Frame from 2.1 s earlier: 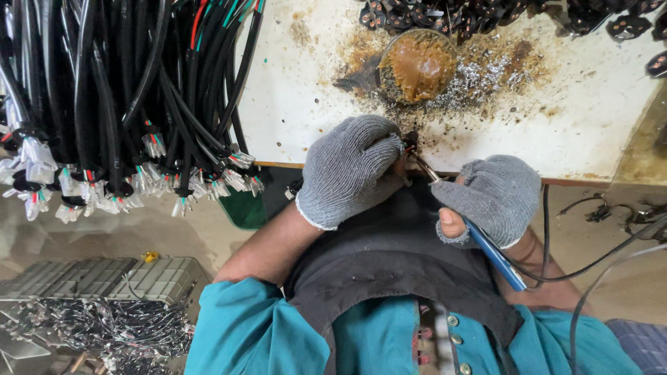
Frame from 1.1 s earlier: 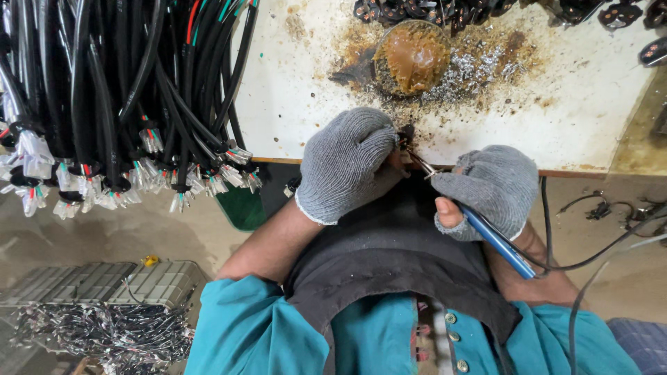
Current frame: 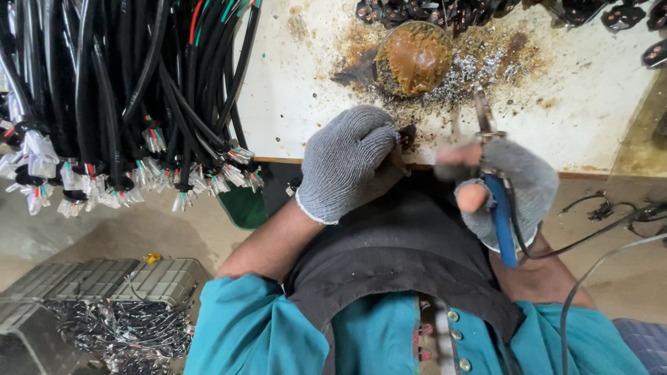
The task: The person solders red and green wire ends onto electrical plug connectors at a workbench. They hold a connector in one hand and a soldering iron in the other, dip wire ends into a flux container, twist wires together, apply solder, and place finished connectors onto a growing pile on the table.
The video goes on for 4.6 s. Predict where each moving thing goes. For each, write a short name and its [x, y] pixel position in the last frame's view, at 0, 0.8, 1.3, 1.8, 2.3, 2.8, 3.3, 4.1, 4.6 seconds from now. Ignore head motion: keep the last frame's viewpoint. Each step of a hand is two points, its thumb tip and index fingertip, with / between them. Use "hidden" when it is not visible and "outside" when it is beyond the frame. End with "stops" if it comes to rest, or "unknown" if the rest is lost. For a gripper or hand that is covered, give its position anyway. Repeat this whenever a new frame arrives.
blue-handled soldering iron: [494, 179] [493, 145] [458, 153] [497, 139] [662, 95] [647, 90] [501, 147] [484, 157] [478, 149]
black cable with attached round connector: [404, 140] [403, 137] [342, 161] hidden hidden hidden hidden hidden hidden
small round black connector: [657, 54] [657, 54] [657, 54] [657, 54] [654, 52] [540, 100] [463, 133] [440, 141] [437, 138]
left hand: [394, 153]/[392, 141] [389, 153]/[384, 143] [326, 180]/[320, 161] unknown
right hand: [459, 185]/[465, 157] [423, 136]/[423, 130] [416, 138]/[413, 127] [437, 126]/[495, 110] [603, 72]/outside [593, 76]/[634, 71] [457, 145]/[471, 120] [454, 146]/[455, 141] [450, 141]/[453, 143]

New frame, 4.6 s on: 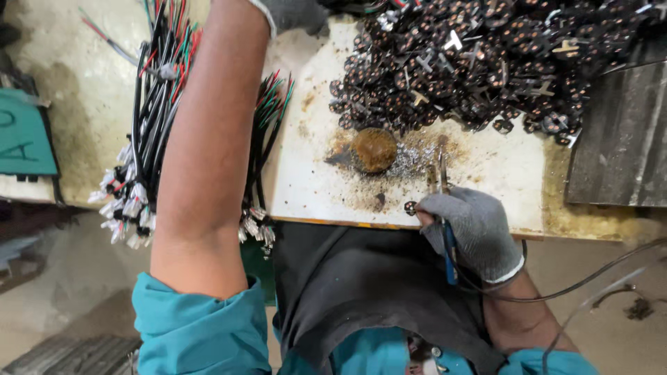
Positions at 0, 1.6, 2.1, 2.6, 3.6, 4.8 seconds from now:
blue-handled soldering iron: [445, 217] [440, 222] [448, 218] [422, 225] [455, 238] [450, 223]
small round black connector: [411, 207] [409, 210] [413, 208] [394, 215] [397, 220] [398, 207]
right hand: [423, 211]/[425, 211] [424, 221]/[424, 208] [419, 210]/[423, 206] [402, 214]/[403, 208] [412, 234]/[423, 223] [409, 214]/[433, 206]

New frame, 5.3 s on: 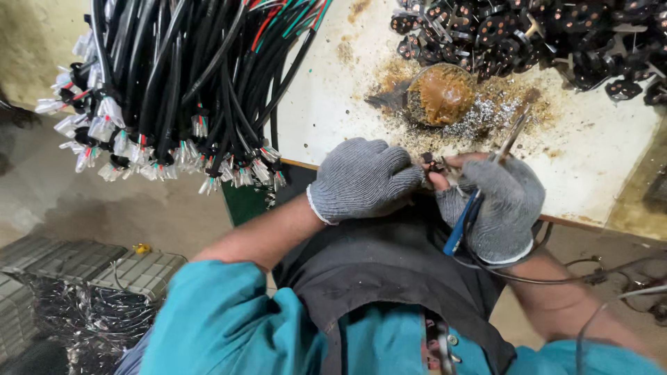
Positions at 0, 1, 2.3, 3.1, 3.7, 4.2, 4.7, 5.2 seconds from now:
blue-handled soldering iron: [482, 187] [490, 181] [513, 214] [502, 244] [512, 209] [513, 213] [506, 206] [482, 192]
black cable with red and green wires: hidden hidden [423, 203] [407, 185] [402, 184] [410, 191] [409, 205] [363, 103]
left hand: [404, 197]/[410, 177] [185, 108]/[149, 80] [424, 213]/[419, 203] [412, 193]/[413, 169] [431, 194]/[426, 183] [425, 199]/[427, 192] [416, 212]/[414, 196] [397, 110]/[379, 98]
right hand: [431, 174]/[462, 169] [434, 171]/[471, 159] [439, 201]/[448, 193] [449, 207]/[459, 202] [438, 203]/[459, 189] [436, 202]/[453, 195] [443, 201]/[499, 193] [439, 169]/[471, 171]

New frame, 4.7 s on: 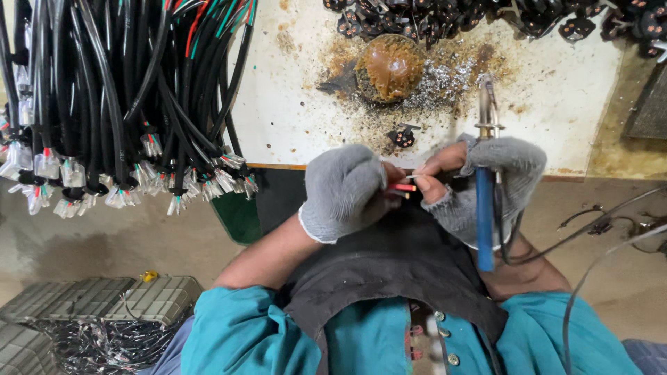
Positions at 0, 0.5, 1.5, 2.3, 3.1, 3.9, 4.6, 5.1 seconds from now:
blue-handled soldering iron: [485, 172] [459, 162] [447, 164] [453, 210] [445, 215] [457, 210] [455, 210] [449, 212]
black cable with red and green wires: [389, 189] [322, 92] [343, 143] [386, 150] [391, 152] stops
left hand: [397, 194]/[391, 178] [358, 93]/[337, 85] [370, 141]/[359, 138] [390, 164]/[375, 152] [392, 164]/[381, 152] [398, 159]/[384, 149] [398, 161]/[386, 148] [397, 161]/[381, 151]
right hand: [422, 178]/[475, 160] [413, 146]/[443, 143] [399, 151]/[417, 148] [423, 200]/[428, 184] [419, 201]/[431, 204] [433, 205]/[437, 189] [426, 203]/[427, 188] [421, 206]/[426, 188]

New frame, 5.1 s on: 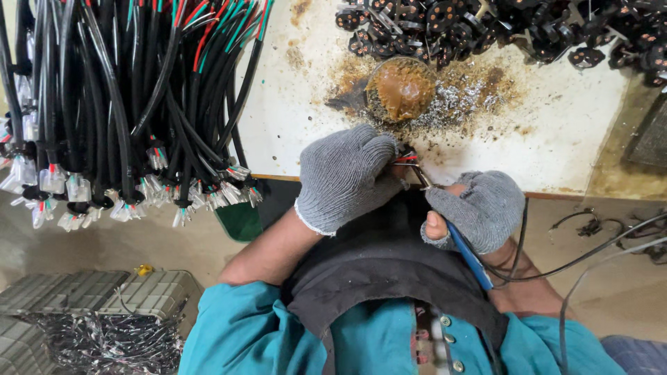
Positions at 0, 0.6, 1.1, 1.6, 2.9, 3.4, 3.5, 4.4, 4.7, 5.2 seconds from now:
blue-handled soldering iron: [449, 222] [459, 219] [472, 180] [477, 172] [495, 185] [494, 192] [496, 192] [504, 188] [496, 180] [493, 184]
small round black connector: [405, 152] [408, 151] [407, 149] [408, 150] [419, 160] [414, 151] [415, 151] [388, 156] [352, 61] [356, 64]
black cable with red and green wires: [395, 161] [397, 159] [397, 157] [399, 158] [384, 187] [402, 186] [404, 187] [382, 190] [342, 110] [344, 110]
left hand: [400, 171]/[385, 162] [399, 168]/[390, 157] [398, 166]/[388, 156] [401, 163]/[391, 155] [408, 195]/[397, 176] [407, 196]/[397, 184] [406, 198]/[397, 184] [388, 191]/[381, 189] [367, 112]/[349, 112] [373, 109]/[356, 110]
right hand: [422, 215]/[428, 198] [432, 205]/[441, 191] [446, 171]/[461, 150] [419, 172]/[459, 146] [422, 187]/[460, 170] [426, 195]/[489, 176] [426, 191]/[490, 174] [439, 180]/[453, 174] [438, 167]/[488, 164] [436, 168]/[482, 164]

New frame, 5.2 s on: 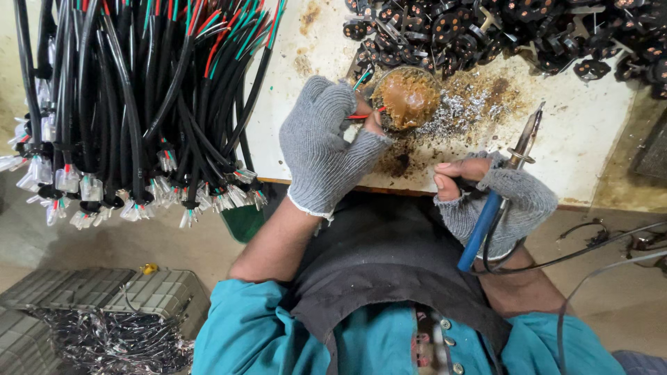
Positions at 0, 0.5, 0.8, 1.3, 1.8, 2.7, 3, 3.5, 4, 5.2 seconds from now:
blue-handled soldering iron: [497, 193] [498, 198] [502, 207] [448, 198] [456, 195] [466, 222] [460, 234] [448, 237] [452, 234] [454, 237]
small round black connector: [363, 72] [385, 158] [426, 179] [406, 169] [404, 164] [407, 165] stops
black cable with red and green wires: [350, 117] [350, 196] [378, 202] [392, 178] [397, 175] [401, 171] stops
left hand: [379, 116]/[362, 117] [375, 208]/[358, 200] [405, 228]/[393, 217] [392, 203]/[385, 186] [396, 195]/[384, 180] [399, 177]/[389, 173] [401, 177]/[393, 174] stops
right hand: [441, 176]/[486, 173] [430, 182]/[473, 171] [418, 197]/[440, 172] [423, 176]/[421, 171] [413, 183]/[421, 171] [423, 223]/[440, 183] [429, 227]/[434, 212] [428, 233]/[427, 219] [428, 229]/[431, 214] [426, 232]/[428, 220]

